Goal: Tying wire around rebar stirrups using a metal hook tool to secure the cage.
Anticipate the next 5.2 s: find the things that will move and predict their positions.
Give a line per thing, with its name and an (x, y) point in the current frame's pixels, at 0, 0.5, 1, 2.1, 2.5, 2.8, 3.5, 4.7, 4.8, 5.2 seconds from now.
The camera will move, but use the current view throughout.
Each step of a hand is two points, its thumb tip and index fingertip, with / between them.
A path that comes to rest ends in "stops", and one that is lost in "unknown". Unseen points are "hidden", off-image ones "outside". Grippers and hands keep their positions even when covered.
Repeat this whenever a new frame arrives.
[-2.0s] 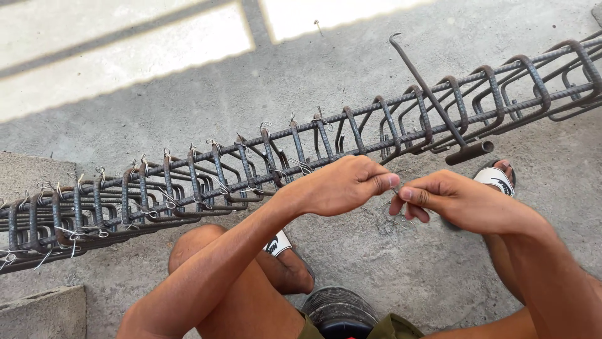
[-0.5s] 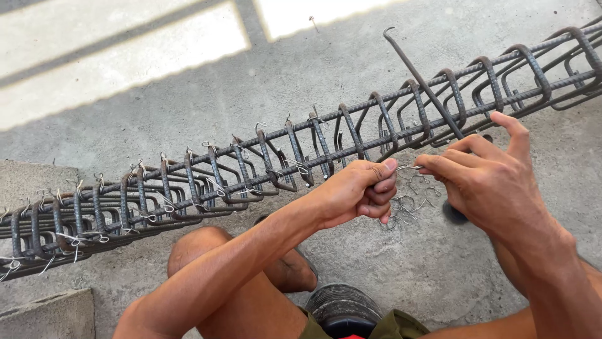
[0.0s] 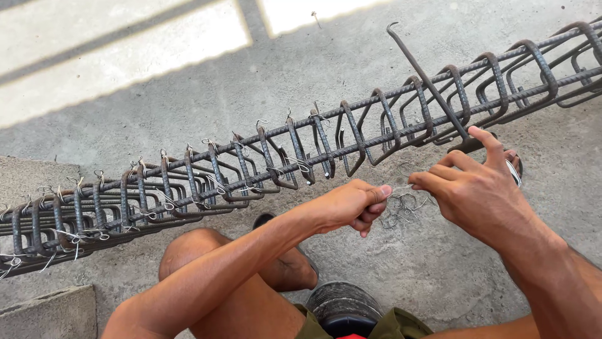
thin piece of tie wire: (401, 186) (397, 175) (403, 173) (389, 198) (390, 198) (392, 201) (363, 172) (372, 162) (377, 164) (377, 154)
left hand: (389, 184)/(368, 208) (390, 168)/(374, 197) (391, 170)/(374, 199) (385, 198)/(364, 229) (388, 196)/(367, 223) (391, 202)/(370, 225) (357, 173)/(331, 205) (360, 150)/(345, 186) (369, 150)/(350, 185) (374, 141)/(359, 172)
right hand: (431, 185)/(414, 181) (410, 161)/(420, 158) (426, 170)/(418, 164) (434, 201)/(397, 189) (431, 205)/(396, 194) (433, 204)/(400, 197) (373, 180)/(371, 172) (383, 171)/(387, 162) (380, 169)/(385, 162) (382, 158)/(391, 157)

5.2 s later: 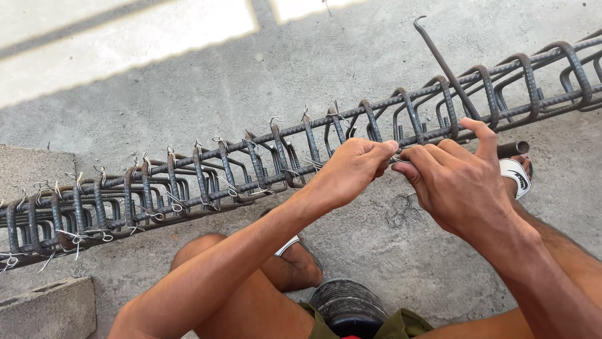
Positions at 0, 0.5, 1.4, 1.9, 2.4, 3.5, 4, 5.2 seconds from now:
thin piece of tie wire: (395, 158) (390, 161) (390, 166) (389, 174) (379, 183) (389, 141) (393, 145) (367, 165)
left hand: (393, 144)/(375, 176) (388, 142)/(369, 175) (386, 151)/(357, 184) (380, 159)/(357, 188) (375, 170)/(351, 188) (377, 134)/(372, 150) (391, 142)/(372, 143) (347, 137)/(346, 135)
right hand: (400, 162)/(408, 161) (400, 154)/(416, 173) (399, 182)/(400, 167) (403, 192)/(399, 187) (397, 204)/(396, 201) (438, 161)/(434, 157) (433, 179)/(429, 168) (384, 182)/(381, 177)

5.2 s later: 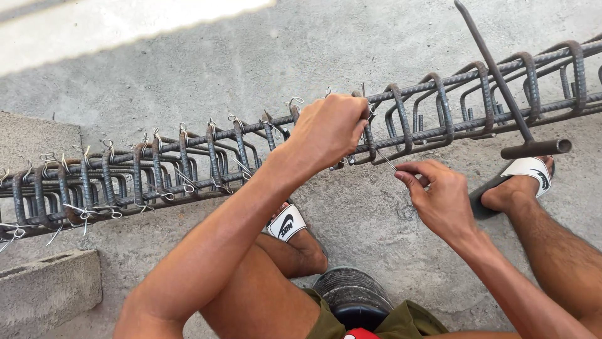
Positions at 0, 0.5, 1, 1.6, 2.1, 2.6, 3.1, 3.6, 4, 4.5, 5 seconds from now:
metal hook tool with T-handle: (497, 75) (497, 75) (497, 75) (497, 75) (497, 75) (497, 75) (497, 75) (494, 74) (481, 71) (480, 62) (489, 72)
left hand: (362, 124)/(360, 122) (339, 131)/(346, 124) (351, 128)/(351, 129) (337, 135)/(346, 132) (359, 140)/(356, 136) (380, 158)/(348, 129) (392, 153)/(351, 127) (382, 132)/(352, 137) (360, 130)/(351, 134) (371, 129)/(349, 141) (369, 128)/(354, 130)
right hand: (398, 173)/(395, 168) (389, 166)/(387, 160) (390, 162)/(386, 165) (390, 159)/(392, 177) (390, 159)/(391, 175) (393, 149)/(401, 175) (415, 139)/(415, 163) (472, 107)/(479, 124) (496, 110)/(513, 93) (500, 116)/(511, 102) (516, 121)/(516, 115)

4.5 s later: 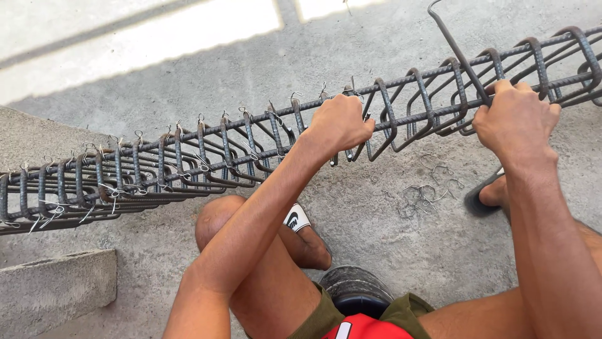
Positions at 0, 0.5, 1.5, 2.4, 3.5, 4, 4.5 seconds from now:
metal hook tool with T-handle: (464, 63) (469, 69) (417, 219) (392, 203) (380, 206) (391, 202) (406, 198)
left hand: (368, 122)/(349, 134) (367, 122)/(353, 124) (367, 115)/(352, 120) (374, 121)/(357, 125) (373, 120)/(353, 126) (369, 125)/(359, 126) (380, 135)/(359, 128)
right hand: (486, 109)/(496, 97) (498, 110)/(499, 106) (453, 261)/(415, 242) (422, 247)/(394, 229) (385, 265)/(372, 238) (413, 251)/(417, 246) (433, 242)/(441, 232)

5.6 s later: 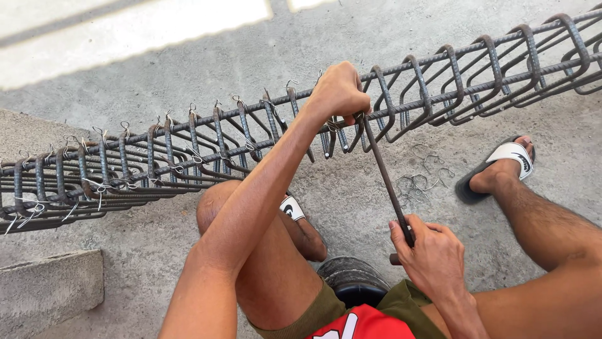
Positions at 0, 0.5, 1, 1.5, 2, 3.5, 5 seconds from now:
metal hook tool with T-handle: (389, 186) (385, 189) (381, 193) (376, 196) (382, 197) (416, 205) (412, 211)
left hand: (364, 110)/(357, 112) (364, 109)/(358, 112) (358, 109)/(356, 113) (360, 111)/(355, 114) (358, 112)/(350, 115) (355, 119)/(352, 116) (366, 118)/(345, 118)
right hand: (392, 227)/(403, 233) (389, 230)/(393, 233) (387, 232)/(385, 248) (392, 234)/(383, 252) (397, 235)/(386, 248) (440, 221)/(455, 231) (431, 222)/(455, 234)

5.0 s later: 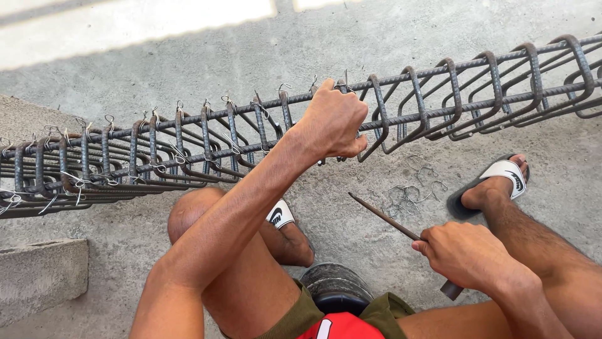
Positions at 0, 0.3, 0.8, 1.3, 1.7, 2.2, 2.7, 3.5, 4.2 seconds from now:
metal hook tool with T-handle: (402, 230) (404, 227) (401, 230) (405, 231) (405, 231) (403, 230) (403, 229) (407, 227) (413, 219)
left hand: (362, 131)/(340, 130) (357, 138)/(340, 131) (358, 139)/(348, 124) (357, 138)/(346, 128) (357, 143)/(347, 125) (364, 138)/(348, 129) (366, 144)/(349, 128) (356, 119)/(346, 128) (357, 116)/(347, 117)
right hand: (420, 244)/(443, 258) (424, 242)/(448, 263) (421, 244)/(439, 261) (424, 247)/(439, 265) (424, 246)/(446, 266) (423, 247)/(443, 264) (423, 245)/(444, 266) (426, 243)/(446, 263) (435, 238)/(448, 257)

